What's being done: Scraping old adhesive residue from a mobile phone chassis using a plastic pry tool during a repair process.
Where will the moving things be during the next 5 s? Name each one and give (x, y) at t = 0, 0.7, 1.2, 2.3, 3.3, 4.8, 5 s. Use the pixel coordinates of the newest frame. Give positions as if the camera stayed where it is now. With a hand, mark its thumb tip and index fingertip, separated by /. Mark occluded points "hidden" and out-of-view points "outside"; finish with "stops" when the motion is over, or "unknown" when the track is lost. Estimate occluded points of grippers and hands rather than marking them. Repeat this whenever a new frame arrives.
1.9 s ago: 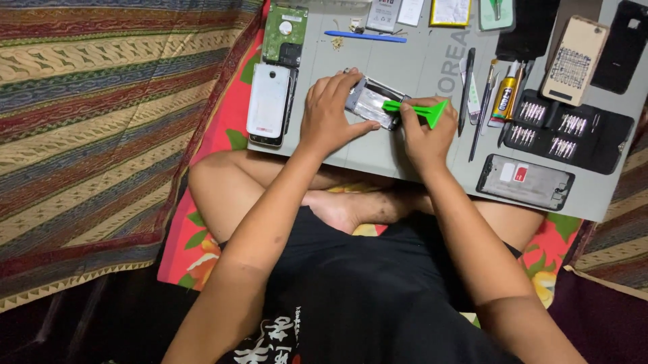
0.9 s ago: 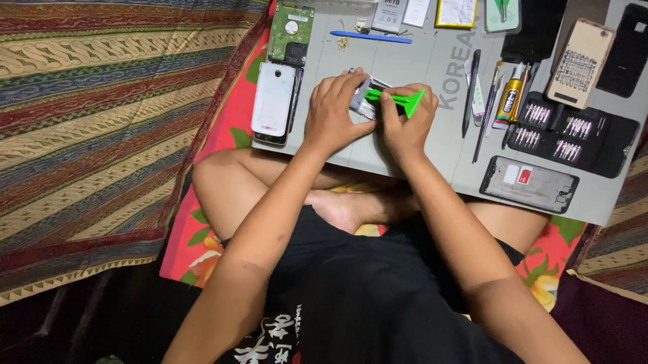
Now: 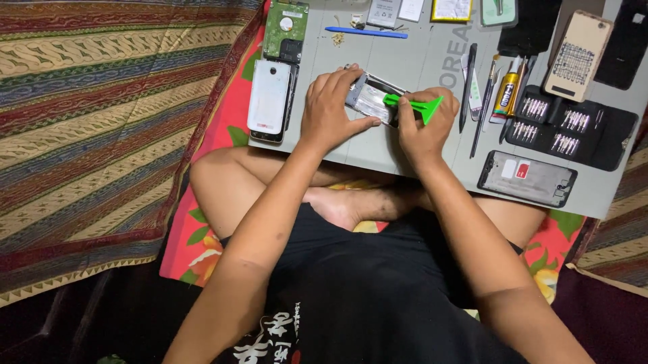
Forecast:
green plastic pry tool: (413, 104) (425, 110) (392, 94) (419, 106) (387, 100) (386, 103) (382, 108)
left hand: (376, 123)/(360, 70) (376, 124)/(360, 71) (376, 121)/(362, 73) (381, 123)/(362, 72) (365, 118)/(361, 70) (364, 115)/(359, 71) (362, 112)/(359, 73)
right hand: (402, 101)/(405, 100) (413, 106)/(416, 107) (378, 89)/(383, 87) (406, 100)/(409, 101) (378, 98)/(379, 95) (376, 101)/(379, 99) (373, 104)/(378, 103)

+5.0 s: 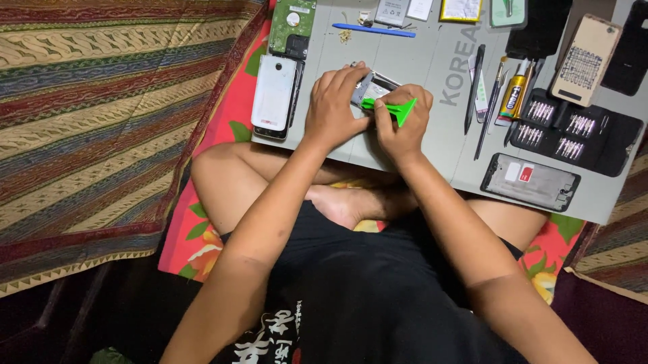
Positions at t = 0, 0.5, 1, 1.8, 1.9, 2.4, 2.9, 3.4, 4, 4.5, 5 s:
green plastic pry tool: (389, 107) (406, 112) (415, 116) (404, 106) (399, 99) (394, 100) (425, 114) (417, 109) (398, 92) (418, 102) (428, 107)
left hand: (368, 111)/(366, 71) (379, 118)/(367, 68) (382, 122)/(367, 69) (376, 118)/(366, 70) (375, 115)/(367, 69) (371, 117)/(366, 71) (380, 121)/(366, 69) (381, 121)/(366, 69) (375, 118)/(366, 70) (381, 122)/(366, 69) (381, 122)/(367, 69)
right hand: (380, 103)/(385, 102) (397, 110)/(400, 109) (405, 111)/(409, 115) (395, 106)/(397, 102) (389, 98)/(391, 93) (385, 98)/(386, 96) (415, 111)/(416, 110) (406, 107)/(409, 101) (387, 92)/(388, 87) (409, 99)/(409, 99) (418, 104)/(420, 104)

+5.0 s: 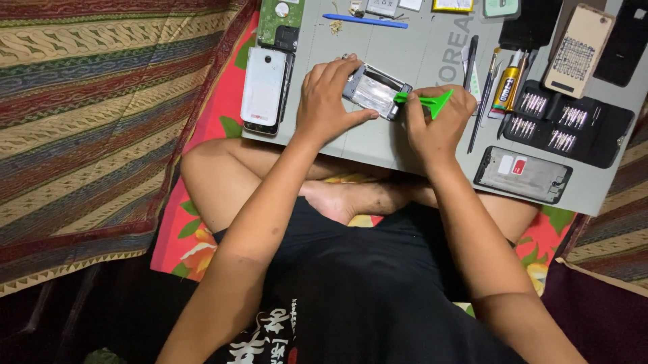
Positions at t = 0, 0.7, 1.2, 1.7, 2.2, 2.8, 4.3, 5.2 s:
green plastic pry tool: (422, 100) (432, 111) (428, 106) (393, 121) (396, 119) stops
right hand: (412, 98)/(413, 97) (418, 110)/(425, 96) (418, 112)/(420, 91) (382, 139)/(385, 119) (397, 124)/(387, 113) (401, 115)/(387, 109) (395, 122)/(390, 106) (408, 141)/(394, 111)

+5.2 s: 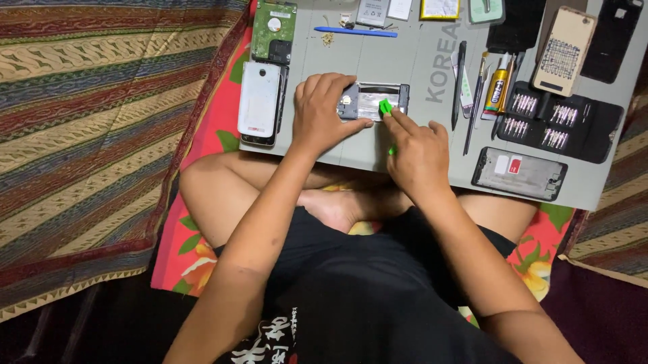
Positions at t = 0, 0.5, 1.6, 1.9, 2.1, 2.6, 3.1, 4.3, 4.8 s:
green plastic pry tool: (389, 123) (385, 114) (384, 114) (384, 117) (383, 117) (388, 116) (389, 108) (384, 108) (380, 108)
right hand: (401, 146)/(386, 117) (391, 133)/(382, 106) (385, 134)/(380, 113) (384, 138)/(378, 115) (385, 139)/(378, 115) (390, 134)/(383, 116) (389, 126)/(386, 111) (389, 125)/(382, 110) (372, 119)/(376, 119)

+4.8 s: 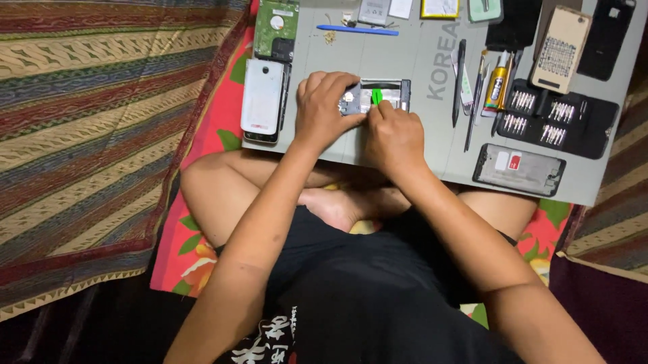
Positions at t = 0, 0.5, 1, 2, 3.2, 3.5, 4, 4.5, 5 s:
green plastic pry tool: (380, 105) (375, 105) (368, 111) (369, 114) (381, 114) (382, 114) (393, 110) (396, 114) (398, 111)
left hand: (371, 118)/(358, 81) (363, 113)/(357, 81) (355, 114)/(356, 78) (362, 114)/(357, 82) (371, 120)/(357, 84) stops
right hand: (371, 117)/(376, 116) (369, 116)/(371, 113) (366, 128)/(366, 124) (373, 130)/(367, 123) (381, 123)/(377, 121) (380, 123)/(380, 124) (393, 122)/(390, 119) stops

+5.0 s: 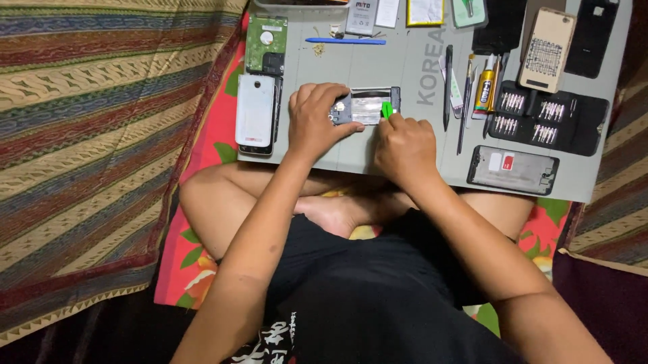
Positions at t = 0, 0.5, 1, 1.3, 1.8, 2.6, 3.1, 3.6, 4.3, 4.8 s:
green plastic pry tool: (390, 118) (388, 115) (388, 122) (386, 121) (384, 116) (376, 122) (372, 125) (409, 124) (427, 103) (422, 102)
left hand: (363, 131)/(349, 93) (363, 130)/(348, 93) (364, 131)/(349, 94) (364, 130)/(349, 94) (364, 133)/(349, 97) (365, 133)/(348, 97) (362, 133)/(348, 97) (362, 131)/(346, 94) (358, 127)/(349, 92) (347, 130)/(349, 90)
right hand: (388, 134)/(385, 130) (388, 133)/(384, 124) (383, 137)/(384, 133) (378, 136)/(382, 130) (375, 132)/(381, 127) (371, 140)/(372, 132) (367, 140)/(370, 136) (410, 134)/(402, 118) (415, 117)/(421, 99) (414, 109)/(441, 87)

